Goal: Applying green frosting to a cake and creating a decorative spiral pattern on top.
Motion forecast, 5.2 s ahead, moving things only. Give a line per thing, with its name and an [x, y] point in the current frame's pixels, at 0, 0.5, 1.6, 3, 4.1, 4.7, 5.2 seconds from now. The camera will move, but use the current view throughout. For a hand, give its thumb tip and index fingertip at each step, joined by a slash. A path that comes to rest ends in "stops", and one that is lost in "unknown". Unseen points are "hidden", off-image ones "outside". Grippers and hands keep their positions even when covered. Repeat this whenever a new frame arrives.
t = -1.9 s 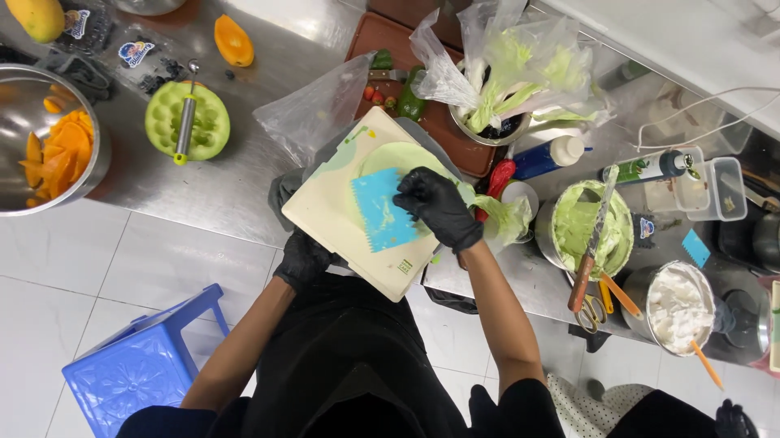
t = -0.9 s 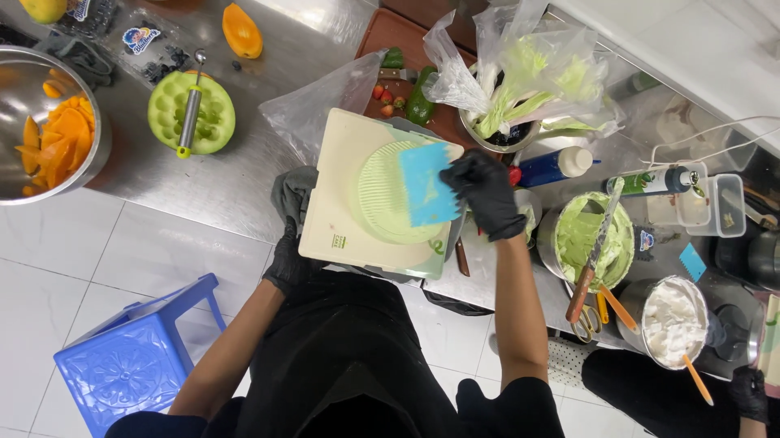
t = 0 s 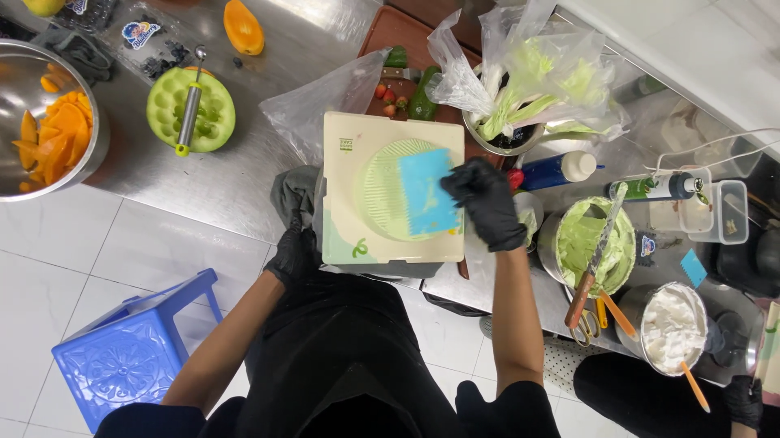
blue serrated cake scraper: [429, 191] [398, 208] [438, 189] [422, 229] [423, 226] [422, 234] [420, 224]
left hand: [295, 208]/[325, 211] [299, 208]/[337, 217] [301, 213]/[330, 218] [281, 189]/[316, 183] [273, 190]/[313, 177] [270, 186]/[309, 182] [274, 180]/[309, 169]
right hand: [437, 188]/[452, 186] [419, 195]/[433, 193] [446, 186]/[461, 189] [434, 225]/[446, 234] [435, 224]/[449, 235] [437, 232]/[448, 244] [433, 222]/[446, 234]

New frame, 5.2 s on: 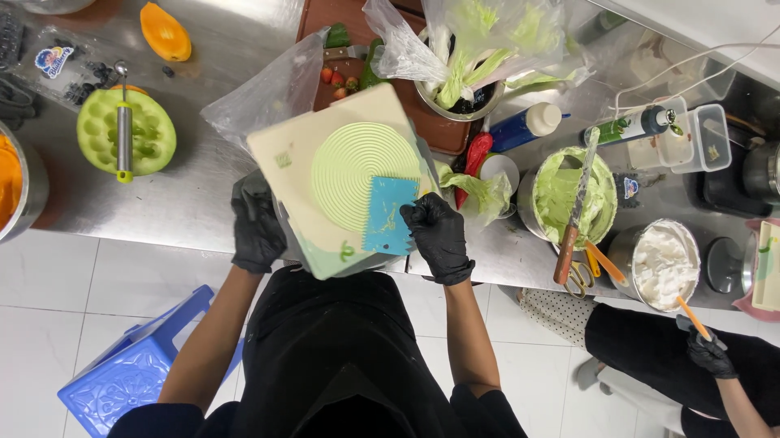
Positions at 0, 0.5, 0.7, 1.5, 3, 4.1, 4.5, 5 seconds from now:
blue serrated cake scraper: [390, 215] [390, 224] [387, 224] [394, 221] [517, 233] [542, 251] [507, 236] [435, 202]
left hand: [236, 195]/[273, 178] [262, 211]/[295, 206] [259, 210]/[284, 188] [276, 212]/[295, 200] [246, 199]/[279, 191] [309, 234]/[300, 202] [315, 235]/[307, 204] [271, 202]/[303, 194]
right hand: [403, 211]/[418, 221] [404, 219]/[418, 230] [401, 219]/[415, 229] [409, 215]/[423, 226] [527, 230]/[535, 226] [524, 258]/[519, 242] [500, 255]/[492, 257] [430, 224]/[436, 227]

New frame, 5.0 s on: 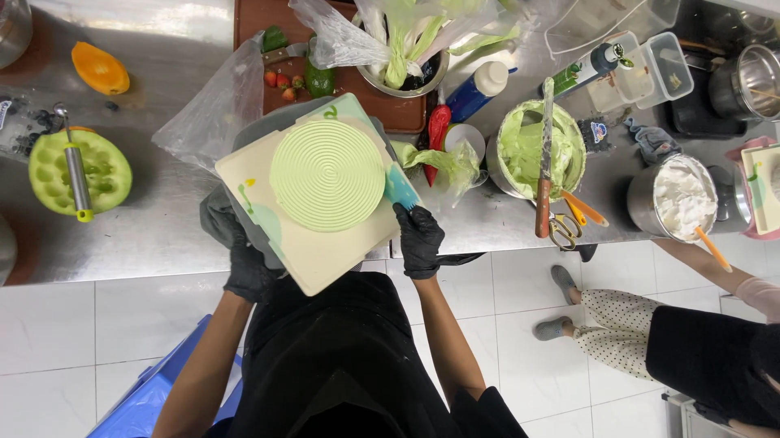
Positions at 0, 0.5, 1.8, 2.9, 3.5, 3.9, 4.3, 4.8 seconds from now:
blue serrated cake scraper: [401, 190] [386, 212] [383, 218] [389, 216] [378, 217] [387, 218] [388, 212] [432, 209]
left hand: [239, 220]/[270, 207] [227, 219]/[268, 207] [216, 222]/[264, 207] [235, 216]/[267, 200] [276, 231]/[295, 217] [282, 234]/[302, 219] [254, 233]/[281, 219] [266, 244]/[293, 232]
right hand: [400, 212]/[407, 214] [381, 234]/[385, 233] [376, 240]/[381, 236] [382, 237]/[387, 235] [371, 240]/[375, 235] [379, 240]/[383, 235] [389, 234]/[393, 235] [453, 211]/[452, 189]

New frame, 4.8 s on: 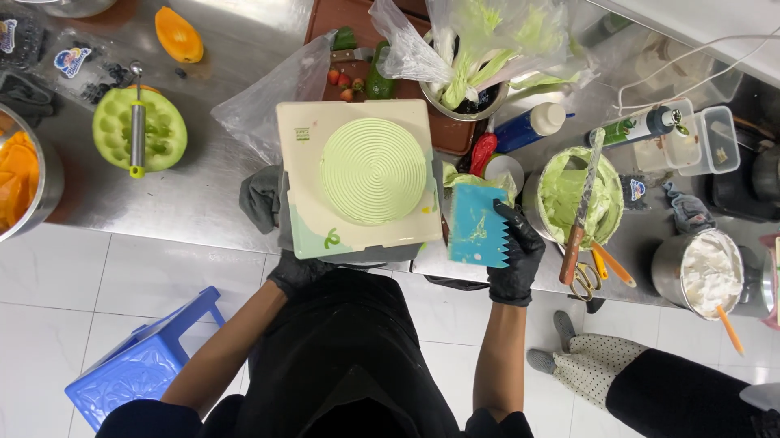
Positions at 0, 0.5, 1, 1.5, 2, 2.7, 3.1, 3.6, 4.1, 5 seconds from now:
blue serrated cake scraper: [479, 225] [360, 191] [388, 183] [389, 190] [365, 206] [404, 184] [396, 176] [393, 174] [366, 191] [399, 169]
green frosted cake on square board: [368, 174] [378, 187] [382, 188] [387, 188] [383, 195] [376, 196] [375, 193] [375, 186] stops
left hand: [305, 224]/[332, 219] [261, 208]/[298, 199] [262, 217]/[298, 210] [267, 222]/[301, 221] [268, 217]/[308, 215] [250, 211]/[294, 200] [266, 218]/[304, 208] [264, 219]/[302, 211] [275, 220]/[319, 221] [281, 224]/[313, 226]
right hand: [501, 231]/[504, 210] [378, 183]/[368, 170] [406, 178]/[402, 167] [407, 183]/[404, 174] [388, 198]/[386, 191] [416, 184]/[412, 175] [406, 174]/[403, 167] [405, 169]/[402, 163] [384, 180]/[381, 172] [416, 164]/[413, 155]

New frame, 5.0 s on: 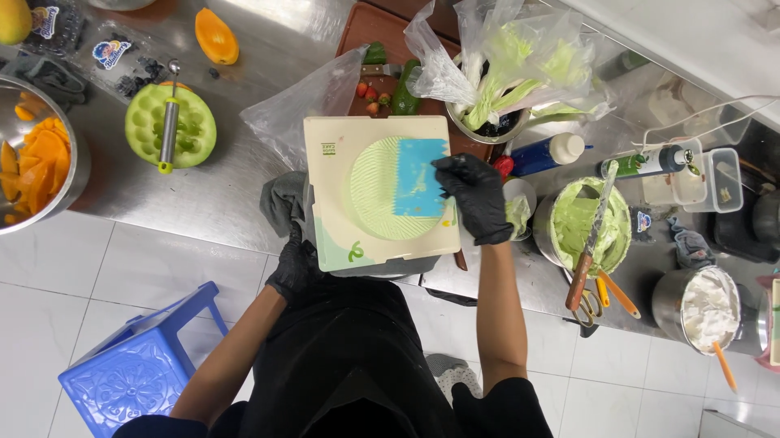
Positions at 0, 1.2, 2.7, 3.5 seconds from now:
blue serrated cake scraper: [420, 178] [550, 240] hidden hidden
green frosted cake on square board: [391, 190] [370, 187] [377, 192] [377, 192]
left hand: [293, 219]/[323, 224] [290, 209]/[316, 211] [271, 243]/[308, 232] [291, 233]/[296, 234]
right hand: [438, 175]/[436, 165] [546, 253]/[549, 256] [517, 104]/[530, 101] [547, 225]/[554, 210]

